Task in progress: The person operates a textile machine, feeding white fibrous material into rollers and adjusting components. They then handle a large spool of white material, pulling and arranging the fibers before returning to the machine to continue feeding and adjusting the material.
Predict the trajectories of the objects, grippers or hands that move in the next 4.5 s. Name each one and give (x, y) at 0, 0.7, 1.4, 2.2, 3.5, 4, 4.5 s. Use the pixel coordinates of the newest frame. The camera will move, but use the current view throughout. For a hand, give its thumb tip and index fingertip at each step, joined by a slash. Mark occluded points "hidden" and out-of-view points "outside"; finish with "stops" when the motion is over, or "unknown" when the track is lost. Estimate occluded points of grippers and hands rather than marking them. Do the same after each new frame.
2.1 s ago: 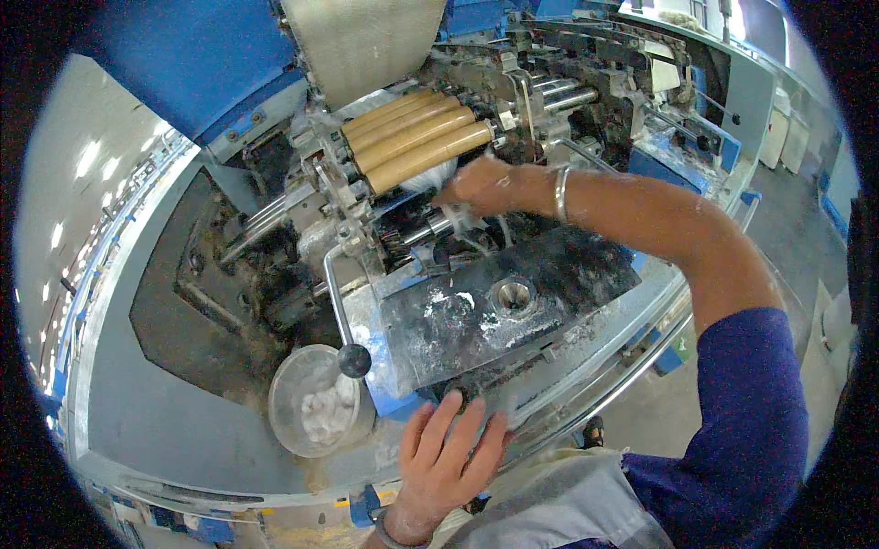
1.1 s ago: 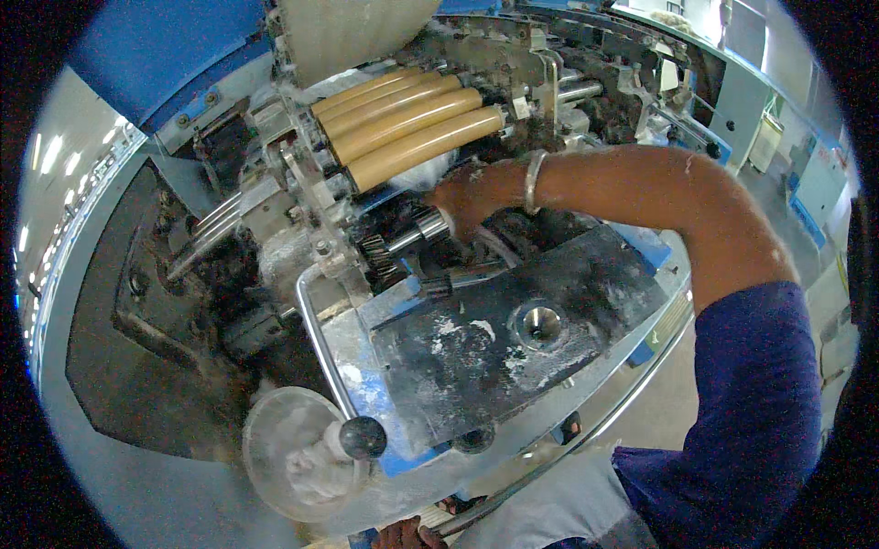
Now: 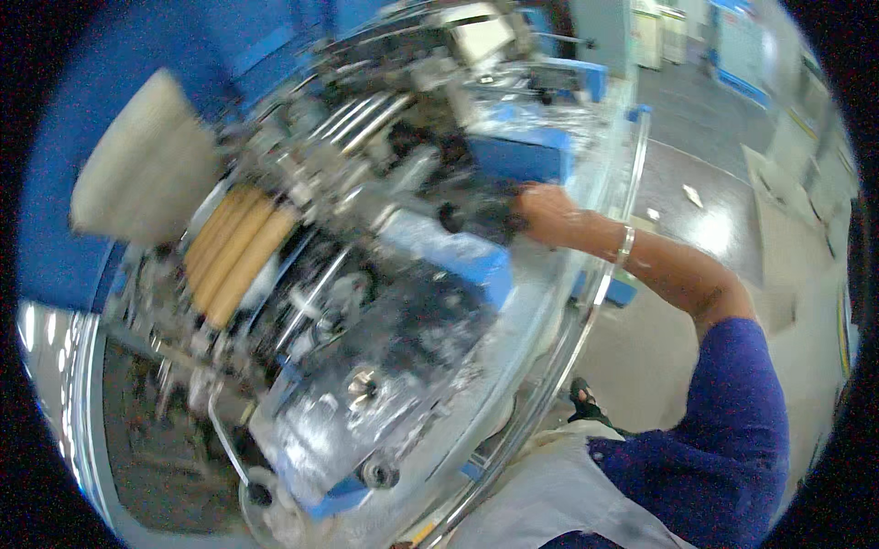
wispy strip of waste fiber: (317, 297) (317, 297) (314, 297) (314, 282) (335, 294) (339, 291) (478, 137)
left hand: (415, 535)/(413, 541) (422, 547)/outside outside outside outside (404, 526)/(404, 522) (396, 524)/(397, 526)
right hand: (521, 225)/(524, 217) (333, 269)/(317, 266) (340, 277)/(327, 273) (329, 271)/(318, 269) (352, 280)/(350, 271) (331, 277)/(326, 278) (575, 132)/(553, 126)

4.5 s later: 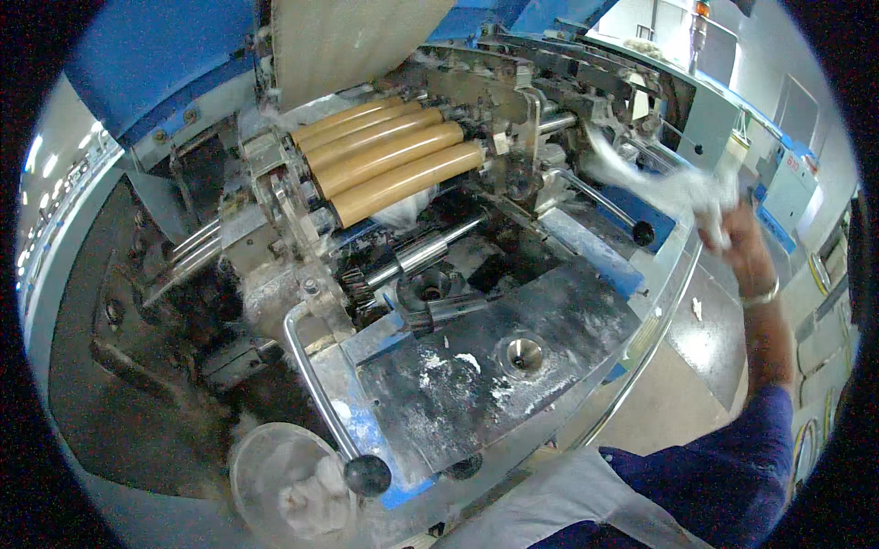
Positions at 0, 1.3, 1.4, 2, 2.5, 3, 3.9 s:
left hand: (411, 522)/(401, 524) (403, 545)/outside (404, 543)/outside (410, 547)/outside outside (406, 545)/outside (399, 542)/(389, 539)
right hand: (723, 215)/(704, 204) (549, 497)/(537, 485) (588, 485)/(579, 476) (426, 263)/(407, 243) (414, 231)/(424, 210) (384, 249)/(377, 237) (293, 527)/(289, 506)

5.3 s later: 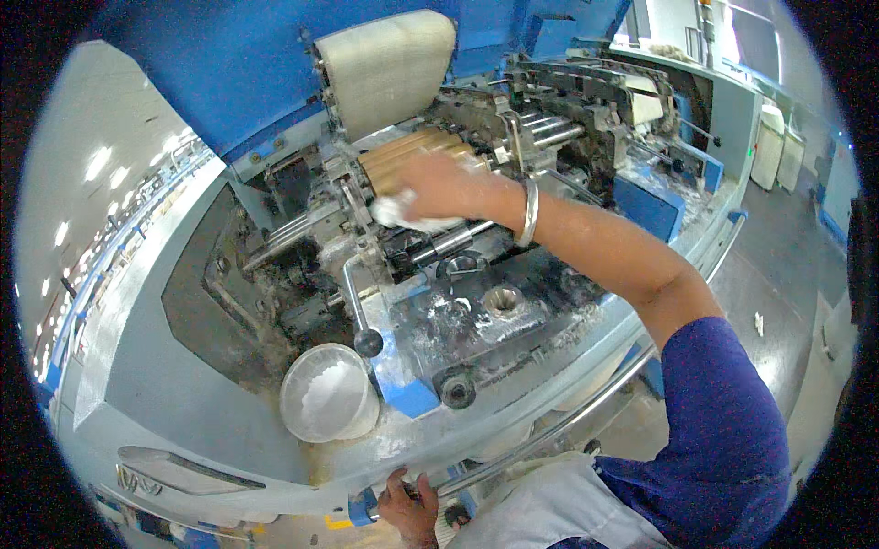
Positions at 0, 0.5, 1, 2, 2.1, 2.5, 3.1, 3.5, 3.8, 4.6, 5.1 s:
powdery white cotton wad: (408, 211) (426, 256) (449, 256) (469, 256) (469, 256) (457, 229) (278, 258) (313, 401) (251, 310) (446, 226) (304, 408)
left hand: (424, 473)/(404, 470) (424, 478)/(420, 478) (413, 478)/(419, 488) (421, 476)/(426, 481) (423, 477)/(427, 482) (421, 478)/(425, 488) stops
right hand: (405, 215)/(405, 200) (433, 246)/(441, 245) (476, 259)/(478, 254) (474, 255)/(469, 244) (474, 255)/(466, 242) (455, 226)/(454, 216) (297, 261)/(288, 239) (329, 396)/(325, 392) (289, 315)/(288, 305) (449, 230)/(441, 215) (291, 370)/(279, 344)

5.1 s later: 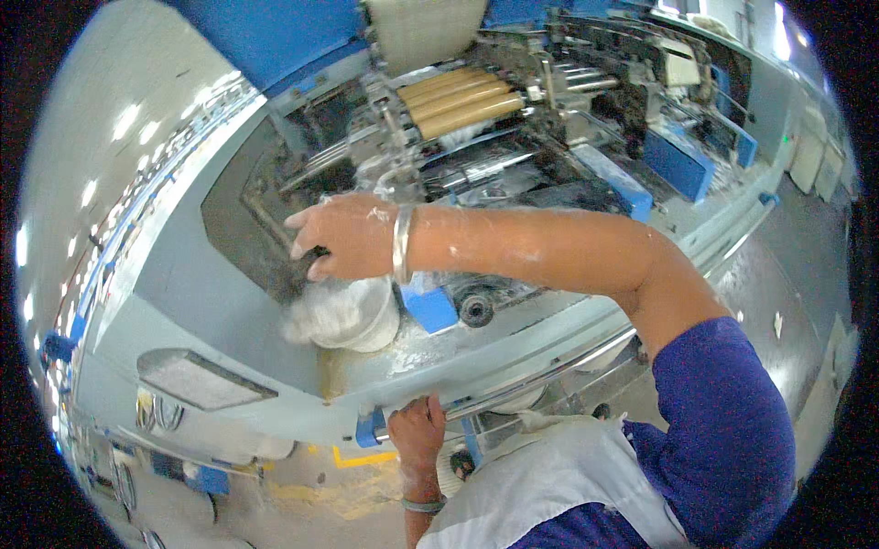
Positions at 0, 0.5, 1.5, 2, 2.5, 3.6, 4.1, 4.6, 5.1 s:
dark metal plate with funnel hole: (515, 203) (515, 203) (515, 195) (518, 191) (514, 202) (501, 178) (488, 179) (477, 164) (489, 158)
right hand: (320, 268)/(311, 245) (560, 246)/(533, 261) (527, 196)/(511, 198) (531, 202)/(514, 205) (537, 200)/(522, 210) (519, 183)/(516, 187) (513, 186)/(510, 189) (496, 169)/(495, 173) (630, 257)/(632, 275)

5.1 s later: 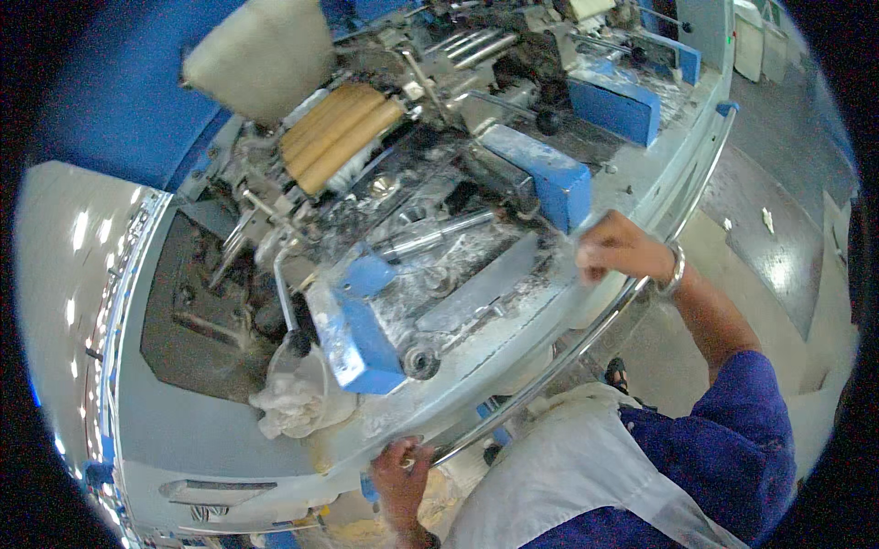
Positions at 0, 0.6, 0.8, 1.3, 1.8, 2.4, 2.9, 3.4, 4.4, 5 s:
white cotton sliver web: (350, 169) (350, 169) (350, 169) (372, 150) (404, 160) (439, 273) (435, 295) (405, 255) (387, 185) (362, 184)
loose bunch of white cotton fiber: hidden hidden hidden hidden hidden hidden hidden hidden (498, 371) (595, 381)
left hand: (430, 447)/(420, 448) (308, 198)/(318, 198) (308, 190)/(314, 193) (353, 154)/(357, 155) (390, 196)/(400, 220) (411, 398)/(430, 409) (364, 387)/(389, 385) (357, 321)/(388, 312) (390, 193)/(404, 210) (363, 188)/(382, 190)
right hand: (581, 250)/(590, 264) (631, 275)/(630, 233) (627, 276)/(630, 238) (627, 276)/(634, 236) (623, 276)/(633, 236) (627, 261)/(613, 255) (494, 227)/(445, 247) (421, 234)/(367, 279) (421, 324)/(424, 322) (604, 410)/(590, 405)

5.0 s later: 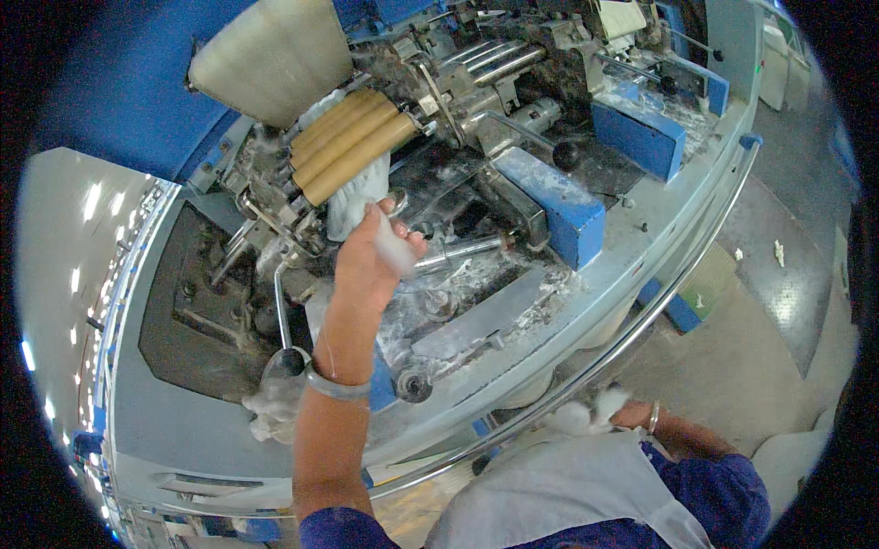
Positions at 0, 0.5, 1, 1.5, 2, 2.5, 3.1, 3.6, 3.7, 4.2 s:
white cotton sliver web: (365, 206) (367, 208) (382, 211) (389, 216) (356, 192) (370, 176) (348, 188) (354, 188) stops
left hand: (370, 204)/(389, 207) (382, 206)/(401, 207) (414, 214)/(436, 216) (347, 191)/(436, 197) (255, 201)/(277, 149) (290, 197)/(321, 150) (325, 173)/(325, 159) (295, 184)/(340, 137) (318, 176)/(341, 143) (345, 188)/(339, 173)
right hand: (593, 441)/(581, 434) (553, 422)/(545, 414) (568, 426)/(558, 418) (454, 265)/(427, 227) (329, 218)/(313, 173) (296, 192)/(297, 143) (316, 117)/(304, 105) (303, 148)/(315, 108) (304, 129)/(322, 81) (365, 163)/(388, 195)

